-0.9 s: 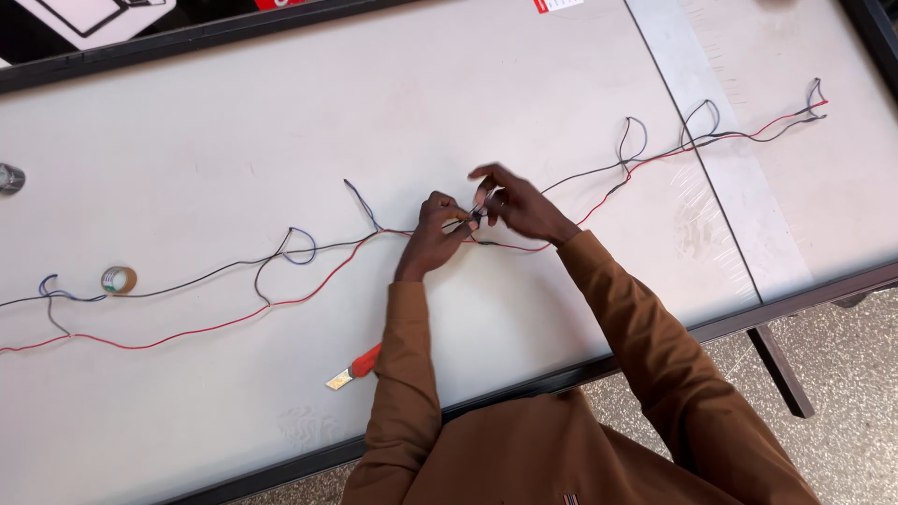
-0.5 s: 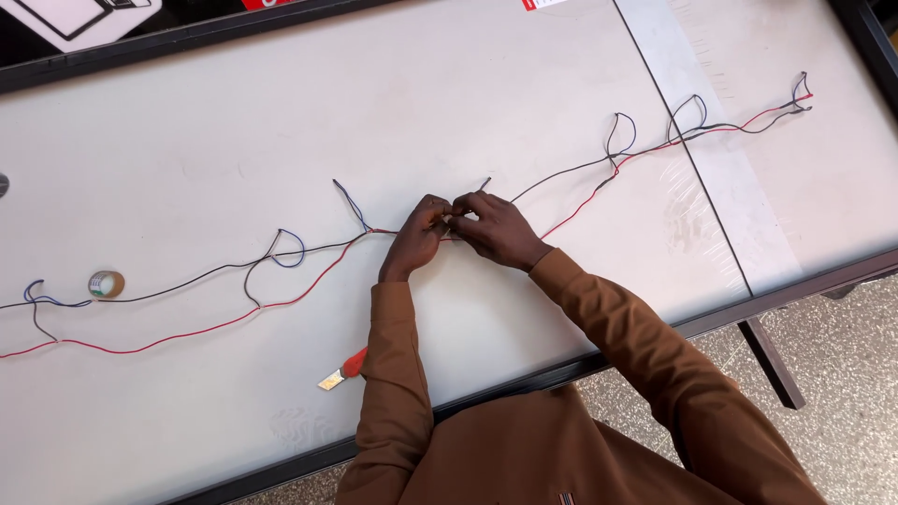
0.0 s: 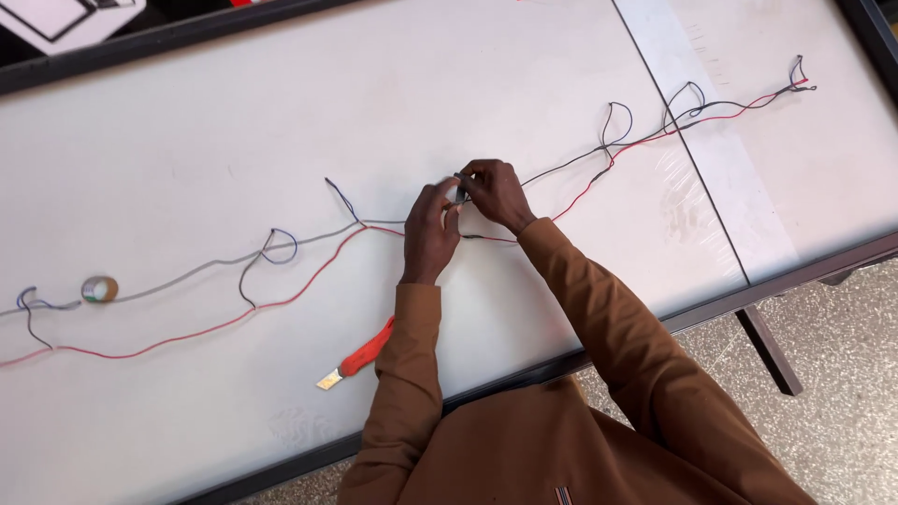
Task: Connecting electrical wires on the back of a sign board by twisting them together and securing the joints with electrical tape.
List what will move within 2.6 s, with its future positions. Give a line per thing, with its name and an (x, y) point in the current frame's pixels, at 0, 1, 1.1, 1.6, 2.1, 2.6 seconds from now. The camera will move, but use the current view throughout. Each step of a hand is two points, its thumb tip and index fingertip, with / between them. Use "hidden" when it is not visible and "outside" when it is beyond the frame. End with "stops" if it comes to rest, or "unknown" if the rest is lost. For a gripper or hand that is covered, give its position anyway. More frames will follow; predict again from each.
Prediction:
black electrical tape strip: (459, 188) (443, 185) (445, 186) (455, 216) (456, 204) (449, 201)
left hand: (457, 206)/(459, 185) (444, 189)/(452, 201) (445, 191)/(452, 201) (448, 203)/(448, 195) (448, 195)/(456, 198) (447, 203)/(446, 172)
right hand: (464, 179)/(459, 182) (459, 202)/(457, 188) (459, 213)/(455, 204) (464, 204)/(463, 219) (465, 209)/(461, 211) (461, 214)/(462, 213)

